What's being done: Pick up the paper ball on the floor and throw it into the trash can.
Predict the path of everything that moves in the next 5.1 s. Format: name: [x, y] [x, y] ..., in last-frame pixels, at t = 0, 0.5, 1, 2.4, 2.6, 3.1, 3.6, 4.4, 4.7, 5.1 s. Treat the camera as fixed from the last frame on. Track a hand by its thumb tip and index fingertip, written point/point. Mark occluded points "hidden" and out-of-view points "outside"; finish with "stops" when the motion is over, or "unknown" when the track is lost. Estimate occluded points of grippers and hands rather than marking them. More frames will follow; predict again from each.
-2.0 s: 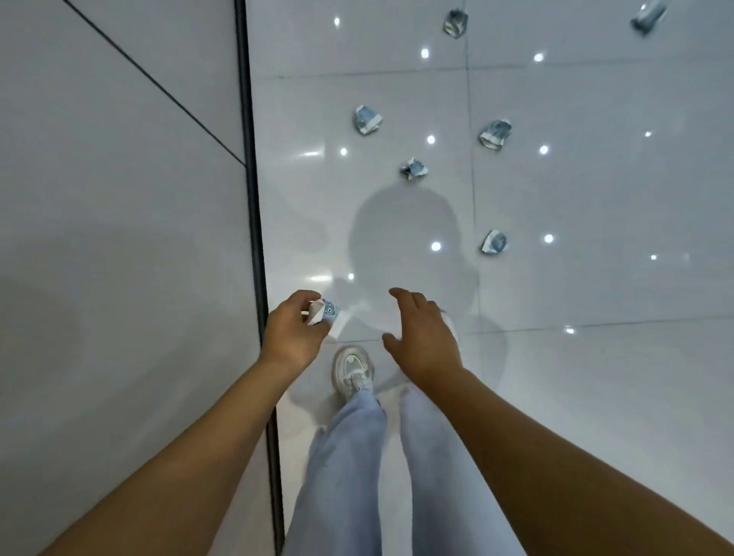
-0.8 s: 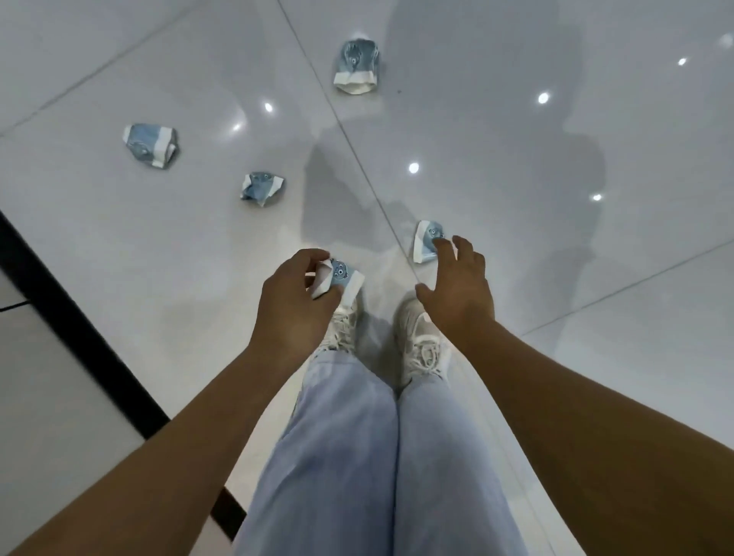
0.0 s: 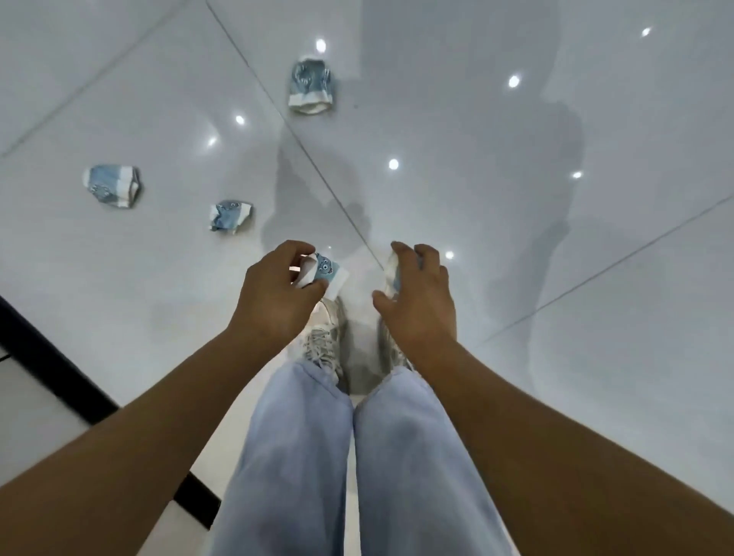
crumpled blue and white paper cup: [322, 273] hidden hidden hidden outside outside outside hidden hidden hidden
crumpled blue and white paper cup: [395, 273] hidden hidden outside outside outside outside hidden hidden hidden

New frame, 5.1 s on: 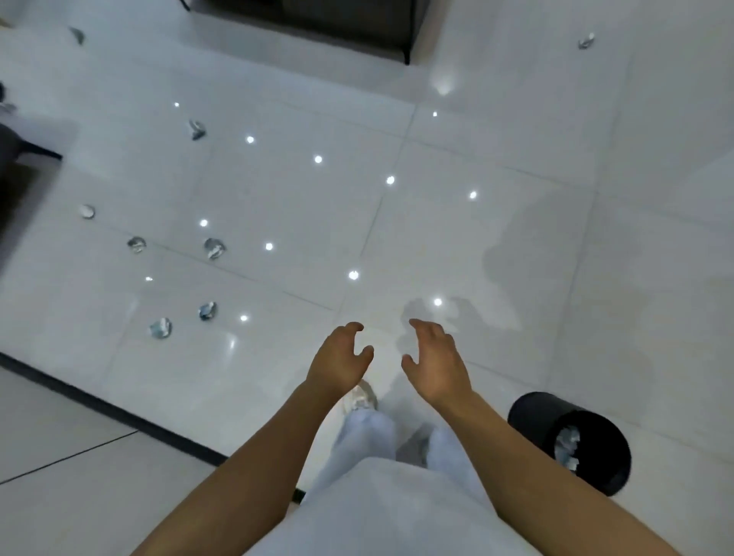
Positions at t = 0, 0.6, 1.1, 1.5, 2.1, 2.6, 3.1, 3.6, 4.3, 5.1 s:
crumpled blue and white paper cup: [208, 311] [208, 311] [208, 311] [208, 311] [208, 311] [207, 313] [150, 322] [71, 326] [55, 352] [121, 341]
left hand: [370, 344]/[360, 324] [162, 351]/[155, 343] [65, 331]/[64, 330] [2, 342]/[8, 340] [110, 327]/[112, 324] [179, 334]/[179, 330] [143, 316]/[144, 315] [68, 324]/[70, 327] [54, 351]/[56, 351] [119, 340]/[119, 340]
right hand: [405, 351]/[413, 315] [193, 322]/[186, 292] [97, 282]/[88, 261] [35, 301]/[42, 278] [145, 306]/[149, 290] [208, 317]/[206, 308] [152, 331]/[148, 318] [86, 322]/[82, 306] [93, 330]/[93, 315] [159, 331]/[152, 321]

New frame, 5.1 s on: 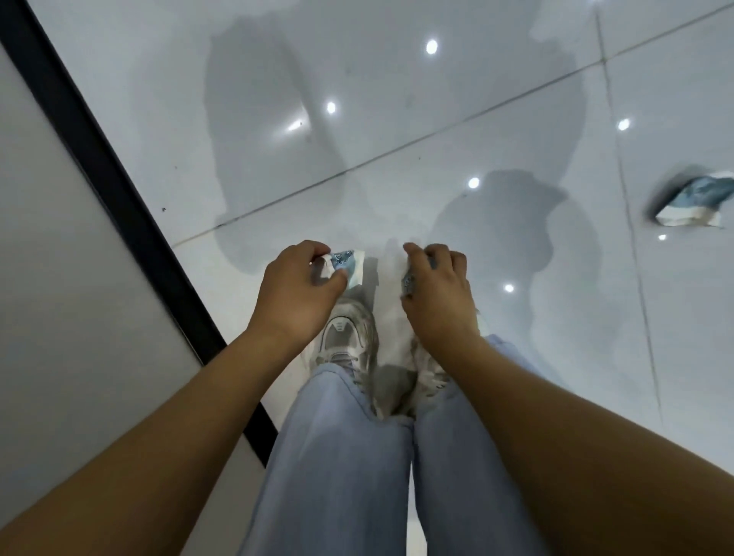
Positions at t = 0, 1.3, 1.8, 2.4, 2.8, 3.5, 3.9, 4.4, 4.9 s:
crumpled blue and white paper cup: [343, 267] hidden hidden hidden hidden hidden outside outside hidden
crumpled blue and white paper cup: [412, 279] hidden hidden hidden hidden outside outside hidden hidden

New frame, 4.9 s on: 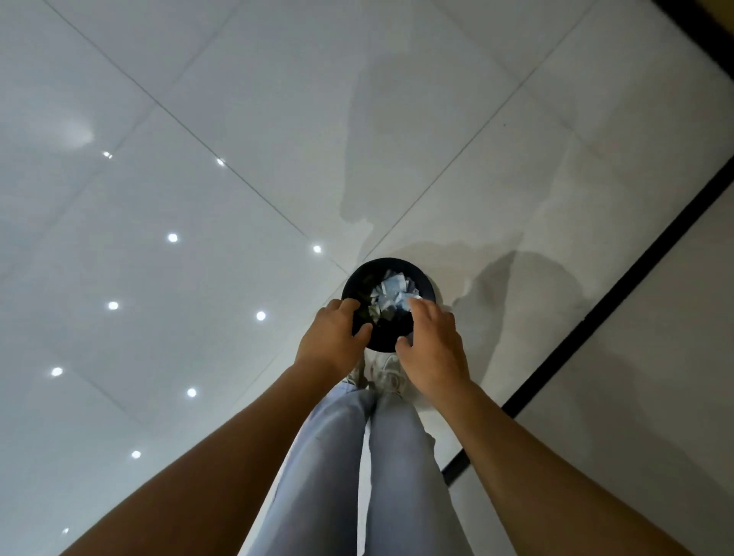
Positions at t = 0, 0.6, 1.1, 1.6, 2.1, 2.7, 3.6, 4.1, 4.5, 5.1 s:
left hand: [369, 317]/[357, 296] [194, 536]/[178, 487] outside outside outside outside outside outside outside outside
right hand: [399, 331]/[408, 291] [231, 505]/[195, 436] outside outside outside outside outside outside outside outside

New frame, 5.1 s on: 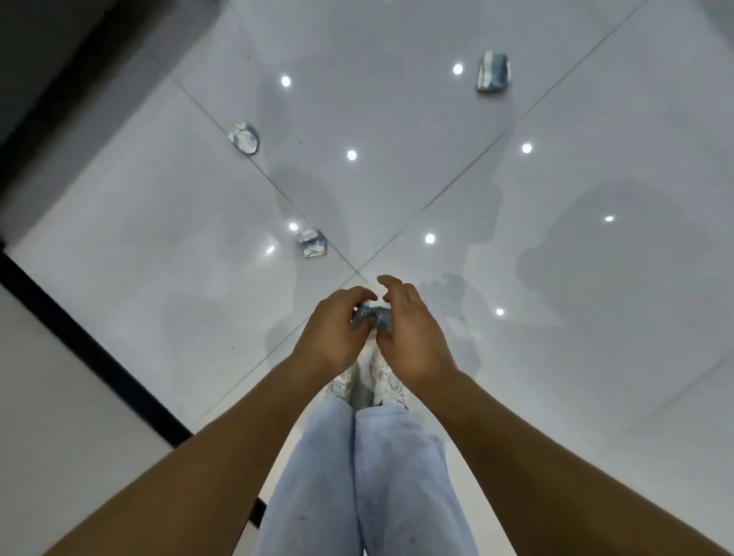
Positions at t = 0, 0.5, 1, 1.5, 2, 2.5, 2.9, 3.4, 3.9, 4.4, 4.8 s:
crumpled blue and white paper cup: [373, 318] [231, 292] [181, 242] [258, 253] [242, 241] [149, 168] hidden hidden hidden outside outside
crumpled blue and white paper cup: [312, 243] [312, 243] [312, 243] [310, 236] [293, 235] [251, 183] outside hidden outside outside outside
left hand: [372, 313]/[378, 295] [214, 290]/[225, 284] [169, 239]/[179, 231] [252, 250]/[258, 239] [235, 237]/[243, 227] [127, 146]/[164, 125] unknown
right hand: [380, 320]/[378, 271] [295, 287]/[301, 237] [265, 247]/[268, 213] [307, 258]/[297, 230] [294, 245]/[286, 222] [249, 215]/[245, 131] unknown

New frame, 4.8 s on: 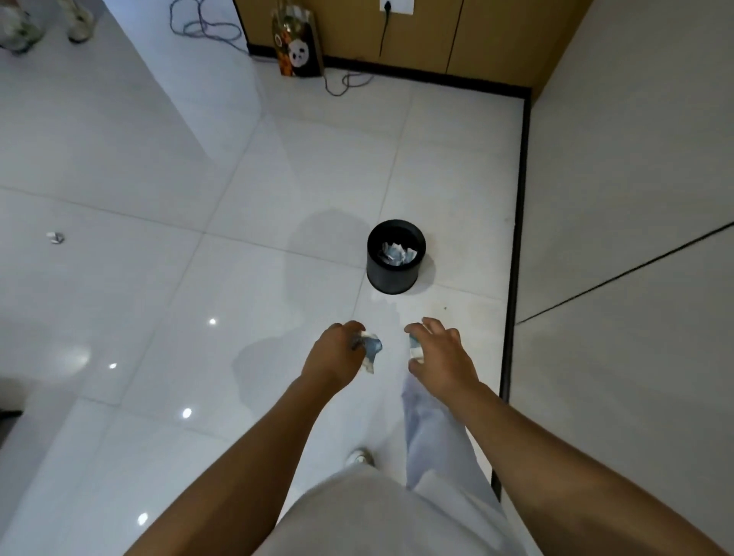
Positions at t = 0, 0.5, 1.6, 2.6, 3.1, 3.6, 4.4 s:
crumpled blue and white paper cup: [368, 349] [411, 221] [390, 224] hidden hidden hidden hidden
crumpled blue and white paper cup: [415, 346] [451, 216] hidden hidden hidden hidden hidden
left hand: [364, 342]/[361, 341] [402, 215]/[403, 212] [386, 224]/[383, 220] [357, 220]/[346, 222] [341, 355]/[326, 364] outside outside
right hand: [417, 355]/[406, 326] [452, 222]/[440, 205] [413, 227]/[411, 216] [373, 212]/[358, 201] [349, 321]/[322, 323] outside outside

